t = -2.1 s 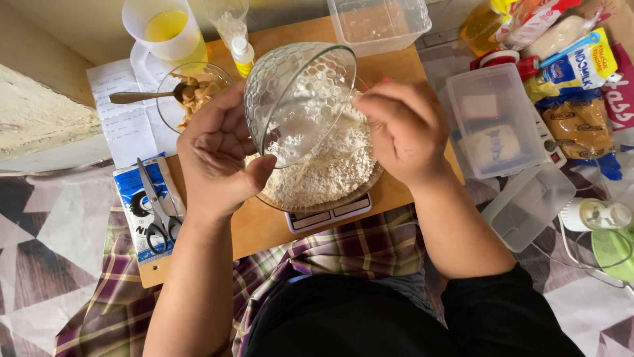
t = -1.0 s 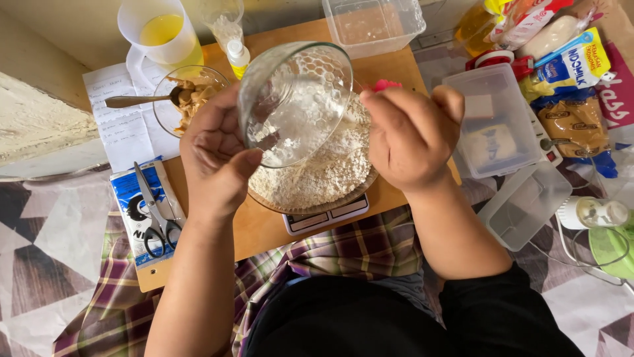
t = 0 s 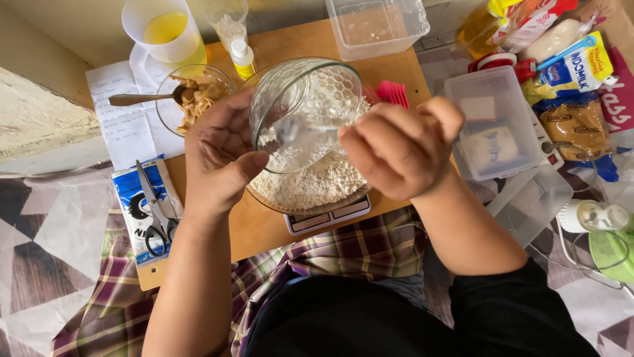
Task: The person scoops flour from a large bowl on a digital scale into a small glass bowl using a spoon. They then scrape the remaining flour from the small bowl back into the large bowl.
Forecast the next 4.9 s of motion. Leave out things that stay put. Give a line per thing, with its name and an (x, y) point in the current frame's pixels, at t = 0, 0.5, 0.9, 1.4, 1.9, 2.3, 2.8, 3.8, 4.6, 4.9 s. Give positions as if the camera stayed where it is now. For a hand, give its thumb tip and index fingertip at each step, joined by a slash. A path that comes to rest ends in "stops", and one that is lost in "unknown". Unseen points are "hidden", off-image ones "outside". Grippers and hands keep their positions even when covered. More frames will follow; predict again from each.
small honeycomb-patterned glass bowl: (305, 115) (310, 116) (308, 116) (315, 110) (348, 125) (335, 122) (301, 116) (327, 128) (285, 107) (289, 39)
small silver spoon: (315, 129) (317, 131) (327, 130) (335, 104) hidden hidden hidden (351, 115) (332, 123) outside
left hand: (263, 155)/(254, 93) (274, 158)/(262, 95) (273, 160)/(257, 97) (299, 174)/(274, 94) (330, 177)/(304, 114) (315, 184)/(285, 105) (273, 178)/(252, 99) (308, 185)/(280, 109) (259, 149)/(231, 94) (236, 47)/(230, 44)
right hand: (344, 129)/(347, 126) (358, 116)/(348, 128) (358, 122)/(357, 129) (363, 111)/(365, 109) (413, 97)/(406, 98) (386, 110)/(385, 108) (385, 111)/(378, 113) (388, 107)/(371, 115) (379, 123)/(372, 124) (359, 14)/(354, 11)

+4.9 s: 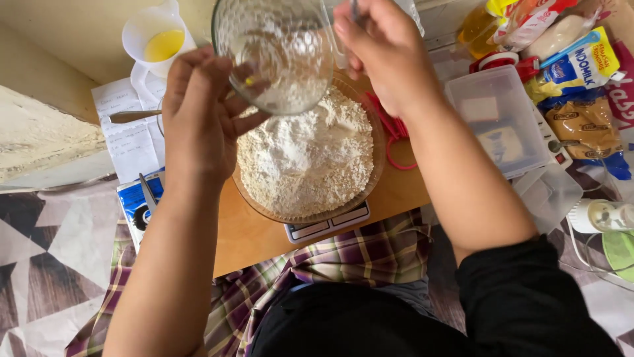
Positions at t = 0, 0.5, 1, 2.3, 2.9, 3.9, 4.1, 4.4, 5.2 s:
small honeycomb-patterned glass bowl: (274, 54) outside outside (286, 10) (284, 19) (284, 30) stops
small silver spoon: (354, 10) outside hidden outside (282, 20) stops
small clear plastic cup: (223, 32) (223, 32) (223, 32) (223, 32) (223, 32) (223, 32) (223, 32) (223, 32) outside
left hand: (223, 65)/(219, 61) (221, 0)/(226, 7) outside/(237, 2) outside outside/(235, 15) outside outside outside outside
right hand: (343, 26)/(340, 23) outside unknown

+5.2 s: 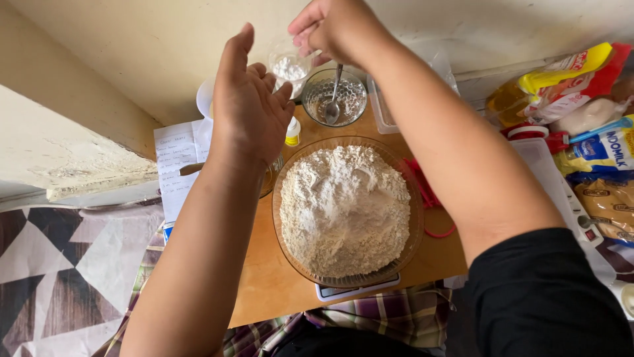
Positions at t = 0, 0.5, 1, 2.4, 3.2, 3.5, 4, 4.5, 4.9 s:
small silver spoon: (335, 93) hidden hidden (425, 115) (350, 275) (348, 272) (363, 261) (376, 271) (372, 270)
small clear plastic cup: (290, 63) (331, 118) (326, 82) (326, 167) (335, 278) (342, 277) (348, 297) (364, 307) (358, 307)
left hand: (242, 34)/(250, 61) (350, 148)/(301, 87) (352, 105)/(318, 76) (341, 184)/(317, 141) (354, 287)/(328, 235) (355, 293)/(334, 246) (373, 325)/(342, 265) (385, 334)/(358, 275) (381, 331)/(353, 273)
right hand: (304, 50)/(291, 35) (347, 81)/(336, 67) (354, 42)/(346, 44) (495, 83)/(518, 60) (366, 287)/(370, 281) (358, 255)/(365, 245) (425, 303)/(408, 293) (380, 296)/(394, 307) (374, 294)/(388, 299)

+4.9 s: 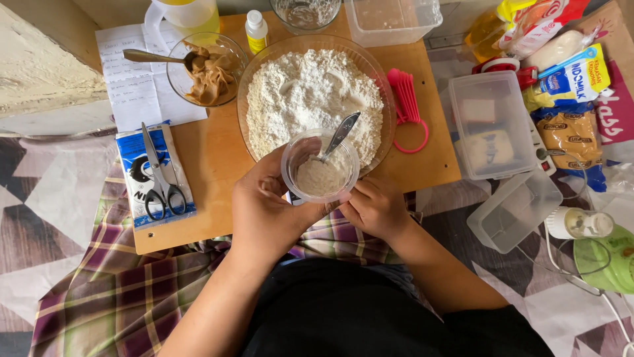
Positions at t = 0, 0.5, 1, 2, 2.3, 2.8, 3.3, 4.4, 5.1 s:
small silver spoon: (336, 140) (333, 134) (318, 124) (318, 121) (313, 114) (312, 96) (304, 127) (327, 107) (330, 101)
small clear plastic cup: (320, 167) (317, 160) (304, 155) (304, 151) (304, 141) (308, 122) (296, 115) (313, 118) (305, 116)
left hand: (344, 195)/(317, 146) (341, 191)/(315, 142) (331, 184)/(298, 133) (332, 179)/(299, 132) (331, 168)/(294, 119) (332, 146)/(292, 100) (318, 139)/(291, 98) (310, 140)/(290, 84) (306, 137)/(282, 80)
right hand: (341, 194)/(356, 201) (342, 193)/(356, 204) (342, 198)/(336, 191) (341, 207)/(340, 202) (386, 180)/(375, 165) (336, 93)/(328, 78) (308, 130)/(314, 130) (340, 95)/(327, 99) (353, 90)/(339, 86)

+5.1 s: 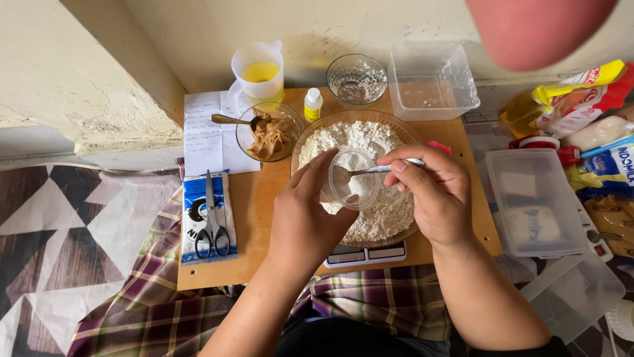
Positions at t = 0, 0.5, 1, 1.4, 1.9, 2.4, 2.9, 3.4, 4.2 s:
small silver spoon: (376, 170) (376, 166) (410, 147) (389, 172) (367, 178) (369, 183) (383, 172) (415, 153) (391, 184)
small clear plastic cup: (353, 179) (348, 173) (315, 165) (317, 169) (357, 182) (352, 178) (348, 169) (329, 163) (346, 175)
left hand: (352, 198)/(337, 149) (349, 191)/(330, 145) (325, 180)/(302, 141) (326, 184)/(302, 143) (352, 199)/(348, 149) (343, 195)/(335, 148) (338, 193)/(329, 142) (330, 183)/(311, 137) (352, 190)/(340, 145)
right hand: (399, 163)/(386, 157) (407, 150)/(392, 149) (444, 134)/(430, 128) (412, 186)/(396, 178) (400, 191)/(382, 187) (400, 175)/(385, 175) (417, 161)/(408, 163) (459, 143)/(445, 141) (430, 222)/(420, 211)

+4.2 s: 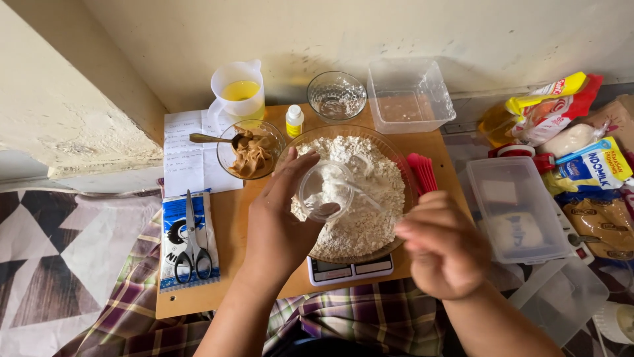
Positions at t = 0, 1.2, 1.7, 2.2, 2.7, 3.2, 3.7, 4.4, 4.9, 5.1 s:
small silver spoon: (369, 199) (349, 211) (349, 194) (359, 180) (387, 168) (367, 186) (385, 190) (348, 218) (348, 193) (346, 184)
small clear plastic cup: (325, 191) (346, 206) (342, 193) (330, 190) (302, 179) (303, 181) (307, 191) (317, 190) (318, 179) (319, 176)
left hand: (332, 207)/(318, 162) (350, 215)/(343, 172) (346, 203)/(337, 161) (338, 199)/(324, 146) (311, 199)/(294, 156) (308, 199)/(286, 156) (316, 199)/(297, 159) (331, 205)/(330, 178) (340, 202)/(328, 181) (346, 203)/(326, 185)
right hand: (410, 236)/(398, 226) (358, 228)/(352, 225) (366, 208)/(356, 202) (385, 171)/(376, 170) (418, 155)/(411, 156) (391, 208)/(384, 199) (416, 225)/(408, 214) (355, 249)/(350, 238) (362, 229)/(362, 216) (375, 213)/(369, 197)

